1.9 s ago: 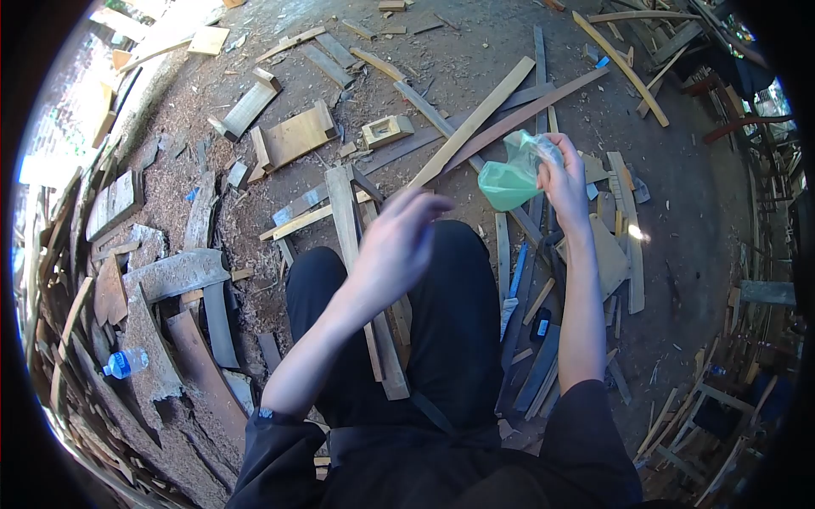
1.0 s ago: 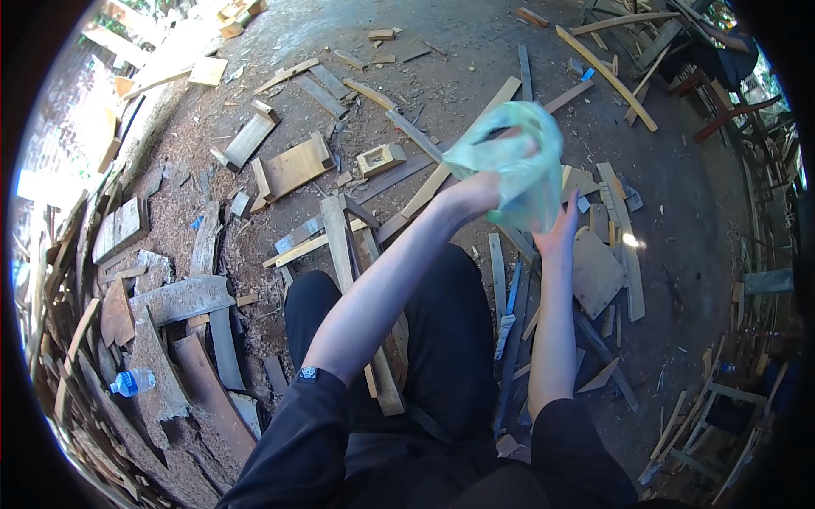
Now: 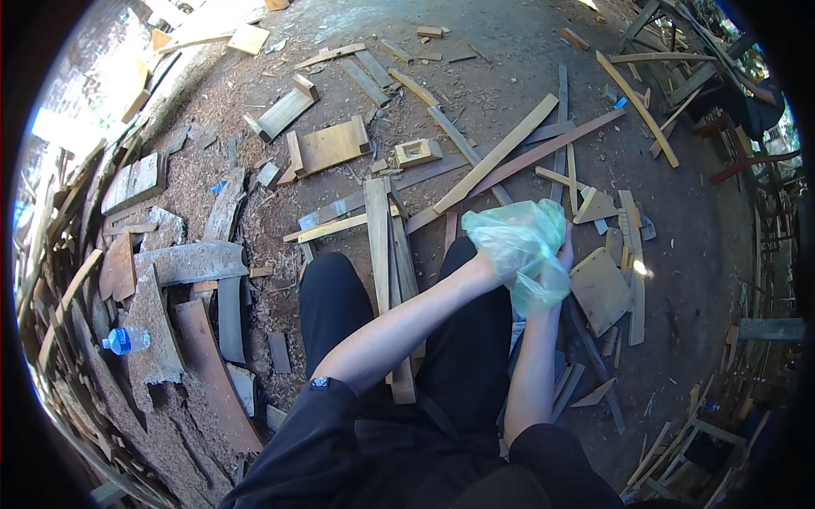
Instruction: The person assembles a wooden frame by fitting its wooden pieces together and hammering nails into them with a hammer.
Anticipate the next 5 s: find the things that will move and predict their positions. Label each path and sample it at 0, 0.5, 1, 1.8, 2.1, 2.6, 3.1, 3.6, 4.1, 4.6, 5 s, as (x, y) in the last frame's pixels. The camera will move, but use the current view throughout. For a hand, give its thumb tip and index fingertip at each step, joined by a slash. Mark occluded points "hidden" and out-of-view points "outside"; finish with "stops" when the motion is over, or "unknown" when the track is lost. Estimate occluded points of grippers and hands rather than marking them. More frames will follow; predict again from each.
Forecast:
green plastic bag: (522, 248) (492, 257) (477, 256) (451, 264) (442, 252) (445, 242) (476, 230) (512, 215) (529, 215) (539, 196) (535, 201)
left hand: (541, 252)/(545, 233) (526, 259)/(526, 242) (504, 263)/(504, 251) (468, 262)/(465, 255) (452, 237)/(454, 233) (475, 227)/(473, 229) (445, 208)/(456, 203) (479, 193)/(497, 193) (493, 194)/(512, 195) (523, 199)/(528, 198) (458, 230)/(461, 225)
right hand: (570, 225)/(541, 209) (570, 226)/(551, 204) (548, 212)/(527, 198) (518, 204)/(509, 206) (508, 197)/(498, 201) (500, 208)/(483, 216) (562, 180)/(555, 166) (570, 160)/(570, 148) (588, 169)/(587, 152) (598, 166)/(598, 156) (602, 205)/(600, 201)

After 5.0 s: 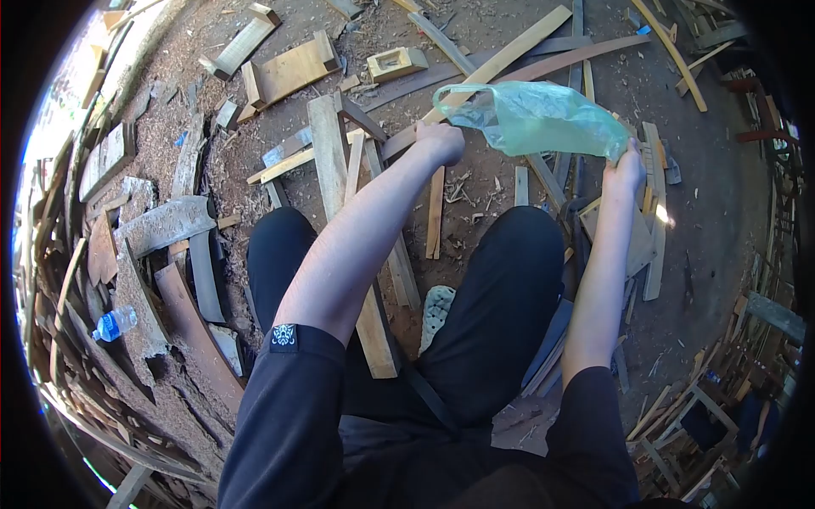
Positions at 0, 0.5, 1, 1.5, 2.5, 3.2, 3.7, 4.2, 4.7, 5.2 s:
green plastic bag: (545, 120) (500, 118) stops
thin pale wooden strip: (353, 178) (353, 178) (353, 178) (353, 178) (321, 86) (295, 115) (265, 121) (276, 111) stops
small metal nail: hidden hidden hidden (358, 208) (391, 65) (360, 70) (367, 75) (341, 80) stops
left hand: (446, 152)/(450, 147) (456, 151)/(453, 149) (427, 148)/(411, 150) (353, 215)/(338, 210) (320, 92)/(326, 94) (318, 103)/(322, 92) (304, 100)/(312, 89) stops
right hand: (631, 135)/(629, 130) (581, 135)/(571, 135) (477, 146)/(469, 124) (367, 209)/(362, 196) (393, 64)/(390, 63) (374, 49)/(375, 50) (371, 67)/(373, 63) (357, 77)/(354, 74) stops

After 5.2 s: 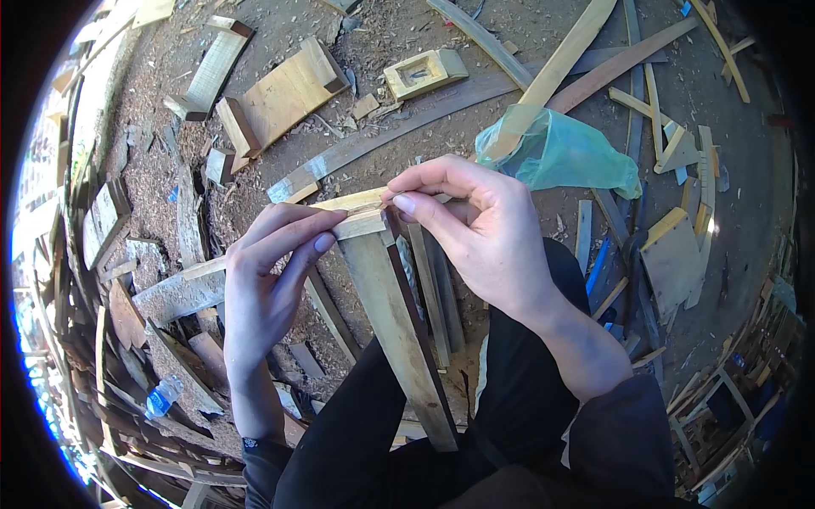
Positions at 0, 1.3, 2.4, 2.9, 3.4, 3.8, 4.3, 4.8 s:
thin pale wooden strip: (285, 247) (285, 248) (258, 257) (276, 253) (282, 249) (274, 249) (266, 251) (265, 251)
small metal nail: (372, 205) (386, 204) (353, 216) (430, 135) (366, 214) (362, 206) (355, 215) (362, 220)
left hand: (329, 237)/(337, 211) (342, 236)/(347, 212) (340, 236)/(343, 214) (344, 234)/(349, 212) (345, 232)/(349, 211) (344, 233)/(346, 209) (342, 234)/(343, 214) (356, 236)/(356, 217)
right hand: (408, 194)/(396, 186) (423, 198)/(409, 187) (390, 227)/(372, 218) (454, 131)/(439, 121) (396, 207)/(397, 196) (391, 204)/(394, 193) (394, 229)/(379, 216) (391, 227)/(376, 216)

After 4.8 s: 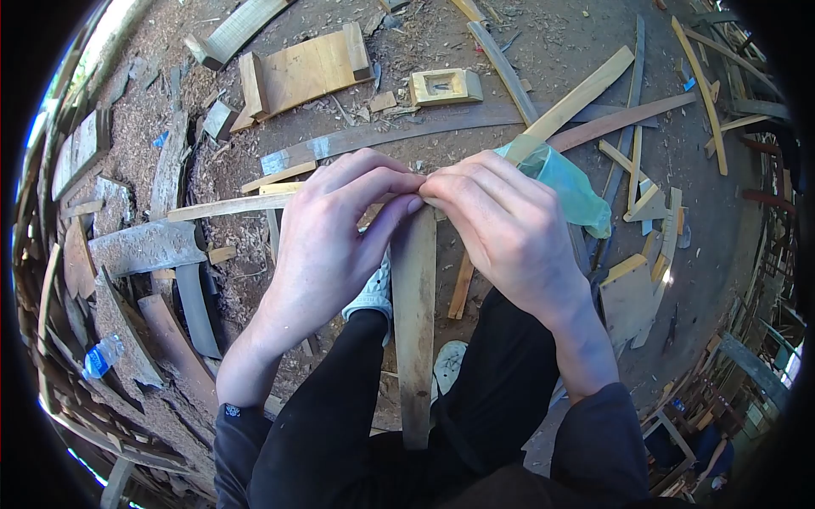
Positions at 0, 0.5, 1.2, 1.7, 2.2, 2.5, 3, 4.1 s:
thin pale wooden strip: (295, 200) (295, 209) (295, 200) (298, 200) (297, 200) (294, 200) (297, 197) (325, 200)
left hand: (402, 204)/(405, 187) (417, 209)/(411, 197) (409, 201)/(409, 189) (410, 201)/(415, 182) (424, 209)/(419, 187) (428, 202)/(416, 184) (427, 205)/(424, 193) (426, 201)/(431, 185)
right hand: (442, 202)/(440, 187) (452, 215)/(444, 199) (454, 207)/(444, 190) (453, 209)/(445, 190) (448, 200)/(450, 190) (447, 199)/(446, 186) (439, 199)/(449, 190) (445, 206)/(457, 180)

